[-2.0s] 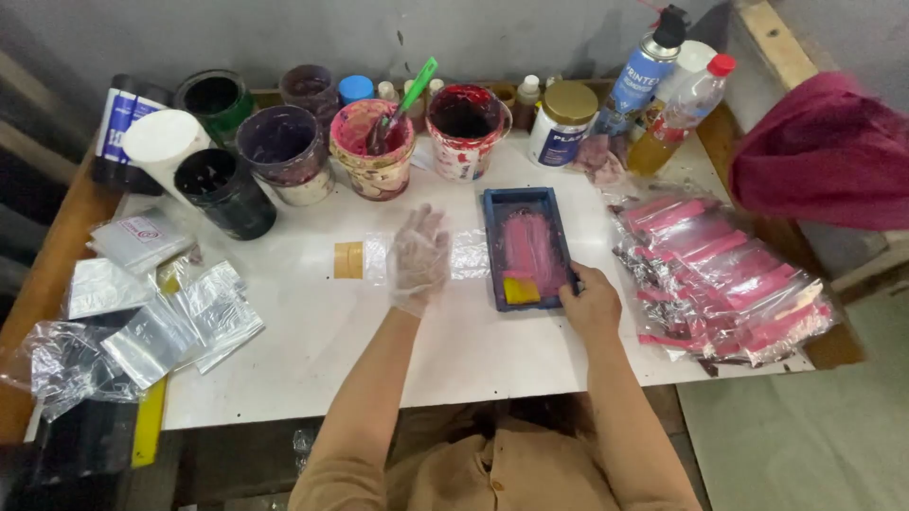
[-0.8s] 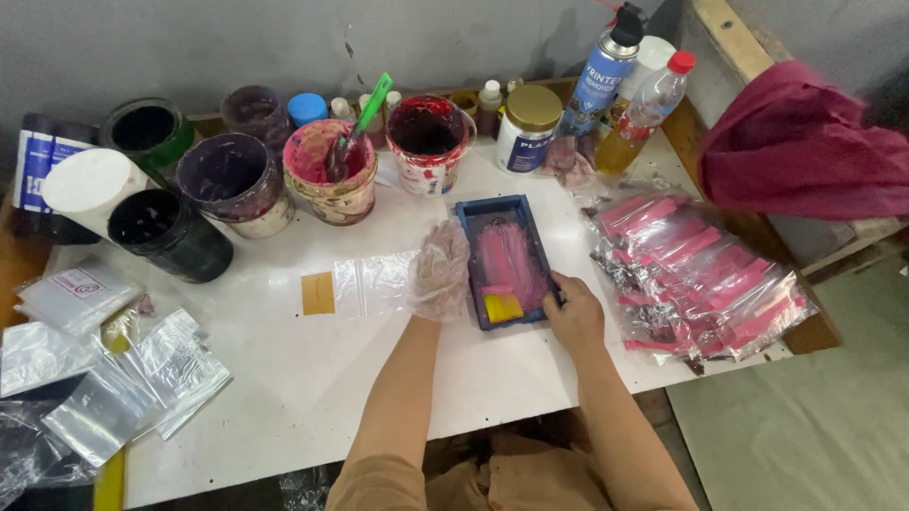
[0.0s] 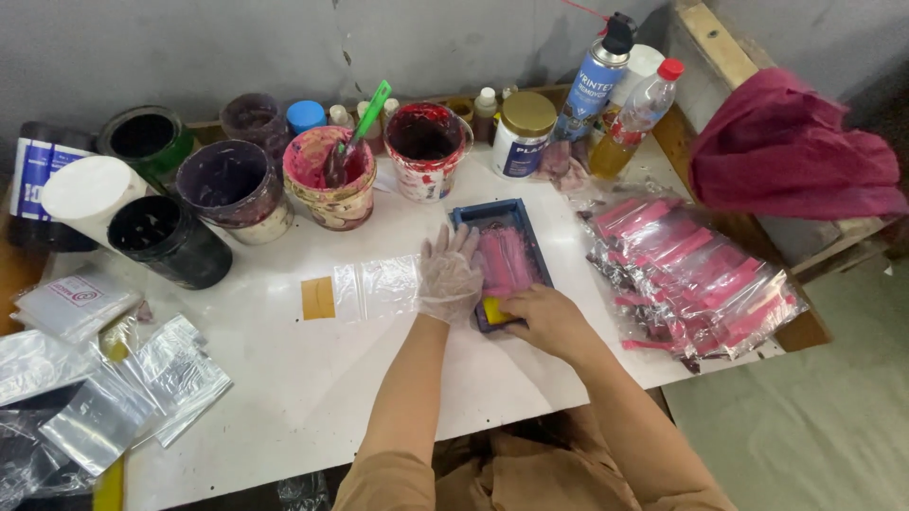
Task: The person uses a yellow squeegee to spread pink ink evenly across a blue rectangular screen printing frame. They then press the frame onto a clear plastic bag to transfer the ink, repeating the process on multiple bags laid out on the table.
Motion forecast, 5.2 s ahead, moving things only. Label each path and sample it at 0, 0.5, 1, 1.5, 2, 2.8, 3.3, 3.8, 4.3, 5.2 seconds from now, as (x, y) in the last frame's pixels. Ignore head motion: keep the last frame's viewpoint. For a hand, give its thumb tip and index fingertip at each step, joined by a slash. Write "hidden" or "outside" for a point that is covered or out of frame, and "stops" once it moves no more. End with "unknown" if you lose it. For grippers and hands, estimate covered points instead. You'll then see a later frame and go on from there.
yellow squeegee: (496, 309) (501, 276) (512, 266) (508, 263) (513, 226) (501, 225) (492, 225) (497, 232) (509, 204) (523, 215)
right hand: (508, 330)/(499, 312) (516, 279)/(511, 272) (526, 265)/(518, 258) (510, 252)/(505, 245) (534, 232)/(530, 219) (513, 222)/(512, 220) (504, 223)/(506, 222) (513, 223)/(510, 231) (524, 198)/(512, 190) (534, 216)/(544, 195)

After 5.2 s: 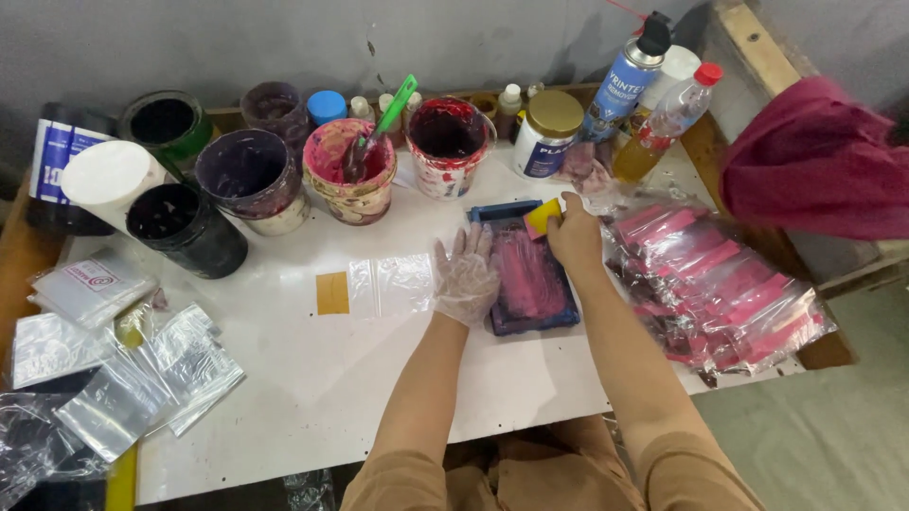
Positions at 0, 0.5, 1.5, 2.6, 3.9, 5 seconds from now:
green-handled ink spatula: (382, 126) (382, 126) (382, 126) (394, 130) (554, 147) (580, 243)
left hand: (496, 257)/(489, 228) (496, 258)/(489, 227) (495, 261)/(490, 227) (447, 238)/(429, 217) (496, 266)/(490, 225) (496, 257)/(489, 227)
right hand: (554, 218)/(564, 197) (550, 219)/(564, 195) (425, 113)/(439, 91) (415, 108)/(425, 91) (617, 151)/(630, 146) (617, 252)/(621, 248)

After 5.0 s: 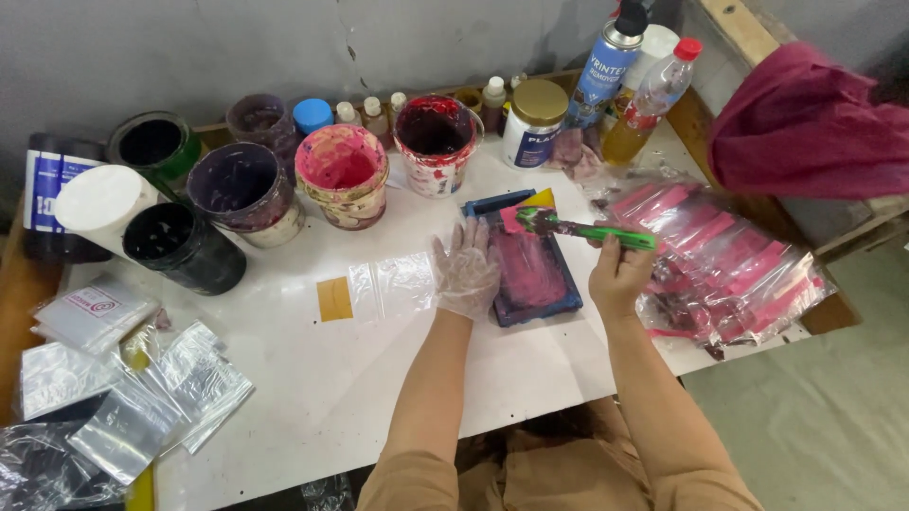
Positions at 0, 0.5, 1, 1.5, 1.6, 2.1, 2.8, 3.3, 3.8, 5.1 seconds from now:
yellow squeegee: (540, 200) (540, 200) (540, 200) (540, 200) (540, 200) (540, 200) (540, 200) (540, 200) (540, 200) (535, 236)
green-handled ink spatula: (577, 229) (572, 228) (578, 224) (576, 225) (575, 225) (592, 221) (600, 221) (523, 149) (365, 160) (365, 160)
right hand: (614, 234)/(618, 230) (606, 234)/(613, 228) (614, 230)/(622, 224) (611, 231)/(618, 225) (607, 229)/(616, 222) (640, 229)/(651, 223) (645, 227)/(661, 227) (582, 158)/(599, 162) (469, 179)/(472, 163) (548, 230)/(537, 230)

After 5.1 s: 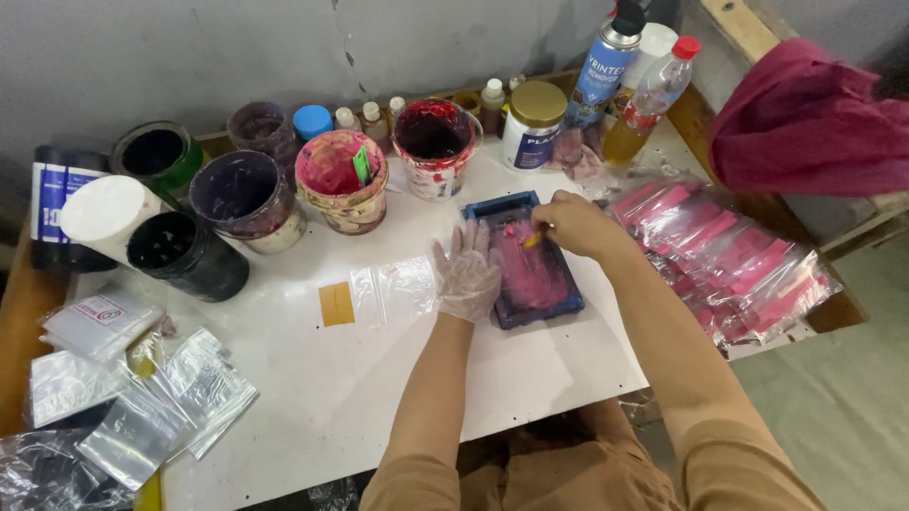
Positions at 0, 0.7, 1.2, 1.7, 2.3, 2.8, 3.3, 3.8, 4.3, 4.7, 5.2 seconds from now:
yellow squeegee: (534, 238) (514, 217) (514, 231) (514, 216) (508, 228) (518, 262) (525, 261) (514, 235) (509, 215) (512, 247) (532, 295)
right hand: (547, 232)/(536, 232) (529, 218)/(521, 207) (529, 232)/(524, 222) (527, 219)/(526, 207) (518, 227)/(521, 230) (533, 263)/(527, 266) (539, 263)/(534, 261) (524, 239)/(521, 230) (518, 217)/(514, 214) (524, 242)/(524, 249) (549, 288)/(542, 292)

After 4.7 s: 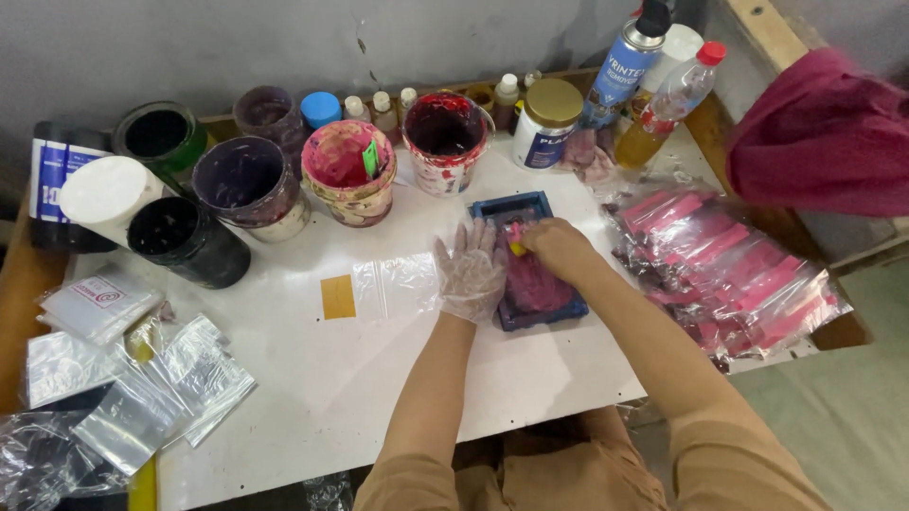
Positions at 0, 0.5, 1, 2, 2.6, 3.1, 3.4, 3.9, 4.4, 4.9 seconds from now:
yellow squeegee: (517, 247) (534, 296) (528, 223) (528, 225) (525, 218) (526, 222) (524, 218) (527, 218) (521, 237) (534, 299)
right hand: (529, 242)/(528, 249) (552, 290)/(545, 294) (539, 231)/(532, 218) (541, 224)/(530, 217) (537, 217)/(529, 212) (538, 221)/(530, 216) (536, 216)/(532, 214) (539, 220)/(538, 216) (534, 231)/(528, 234) (550, 294)/(540, 293)

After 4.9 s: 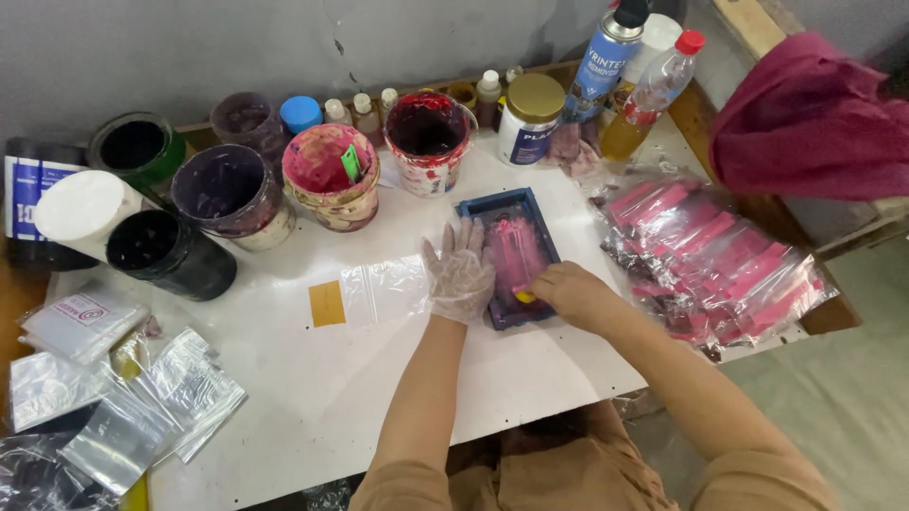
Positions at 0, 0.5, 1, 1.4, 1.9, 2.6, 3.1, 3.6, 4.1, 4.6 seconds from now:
yellow squeegee: (524, 295) (517, 240) (517, 254) (509, 223) (535, 212) stops
left hand: (487, 253)/(478, 221) (488, 253)/(480, 222) (488, 253)/(479, 221) (488, 252)/(479, 223) (487, 252)/(480, 222) (488, 253)/(479, 222) (439, 241)/(433, 216) (470, 264)/(453, 233) (469, 268)/(455, 235) (462, 270)/(451, 239)
right hand: (540, 289)/(530, 288) (532, 241)/(528, 239) (531, 253)/(533, 252) (526, 224)/(526, 222) (541, 212)/(547, 200) (554, 222)/(571, 217) (561, 296)/(573, 286) (552, 300)/(570, 290) (561, 292)/(566, 289) (565, 290)/(566, 290)

